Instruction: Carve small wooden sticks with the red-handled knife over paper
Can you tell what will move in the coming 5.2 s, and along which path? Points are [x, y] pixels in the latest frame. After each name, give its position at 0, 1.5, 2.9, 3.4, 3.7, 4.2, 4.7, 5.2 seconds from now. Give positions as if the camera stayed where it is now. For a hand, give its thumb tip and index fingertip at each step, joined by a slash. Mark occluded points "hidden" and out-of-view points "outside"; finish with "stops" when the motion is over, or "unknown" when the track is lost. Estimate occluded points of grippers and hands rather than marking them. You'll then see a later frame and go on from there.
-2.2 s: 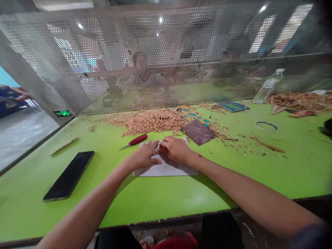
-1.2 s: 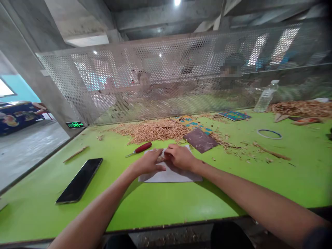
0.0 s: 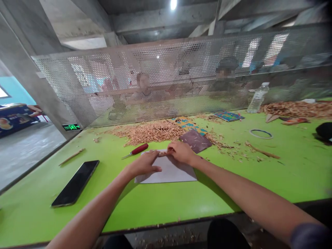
small wooden stick: [164, 154] [161, 159] [158, 162] [161, 160] [158, 162] [162, 158] [165, 154] [160, 160]
right hand: [168, 152]/[168, 154] [165, 156]/[166, 158] [165, 159]/[166, 162] [167, 157]/[167, 159] [167, 159]/[167, 160] [167, 156]/[168, 158] [168, 154]/[169, 156] [167, 157]/[167, 159]

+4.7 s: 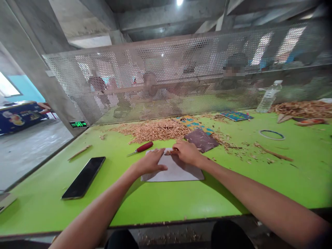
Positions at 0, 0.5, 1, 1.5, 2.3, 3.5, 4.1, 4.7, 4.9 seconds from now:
small wooden stick: [170, 153] [164, 158] [164, 158] [168, 153] [171, 151] [168, 154] [168, 155] [166, 159] [169, 153]

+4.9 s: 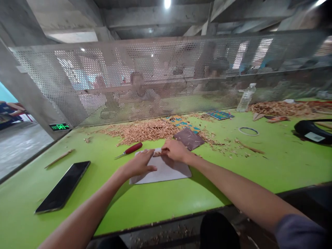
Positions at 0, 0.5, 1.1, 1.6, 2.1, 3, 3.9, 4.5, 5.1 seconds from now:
small wooden stick: [158, 154] [157, 156] [166, 149] [158, 152] [177, 169] [156, 158] [165, 157] [170, 151] [170, 151]
right hand: [163, 154]/[163, 157] [164, 155]/[161, 157] [165, 152]/[165, 155] [161, 154]/[160, 152] [165, 154]/[163, 151] [158, 159]/[155, 159] [155, 158]/[157, 159] [157, 156]/[159, 156] [158, 154]/[160, 155]

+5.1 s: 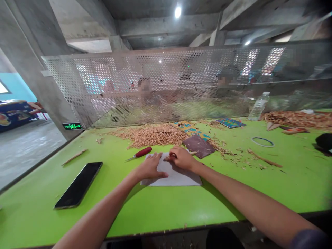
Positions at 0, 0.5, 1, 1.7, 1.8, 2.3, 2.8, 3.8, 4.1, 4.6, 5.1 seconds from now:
small wooden stick: [179, 156] [178, 157] [176, 159] [176, 159] [173, 163] [179, 158] [180, 156] [175, 163] [176, 161] [175, 162] [181, 158]

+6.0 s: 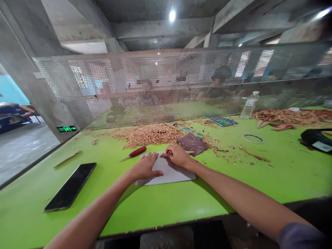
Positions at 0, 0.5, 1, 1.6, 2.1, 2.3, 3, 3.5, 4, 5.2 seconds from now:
small wooden stick: [177, 154] [176, 154] [171, 162] [177, 156] [178, 154] [171, 162] [172, 161] [171, 164] [175, 158] [174, 159]
right hand: [164, 156]/[166, 158] [164, 157]/[165, 159] [161, 162]/[161, 164] [164, 157]/[166, 160] [164, 157]/[166, 159] [161, 162]/[162, 164] [162, 163]/[163, 164] [161, 163]/[162, 165] [164, 159]/[164, 160] [164, 159]/[164, 160]

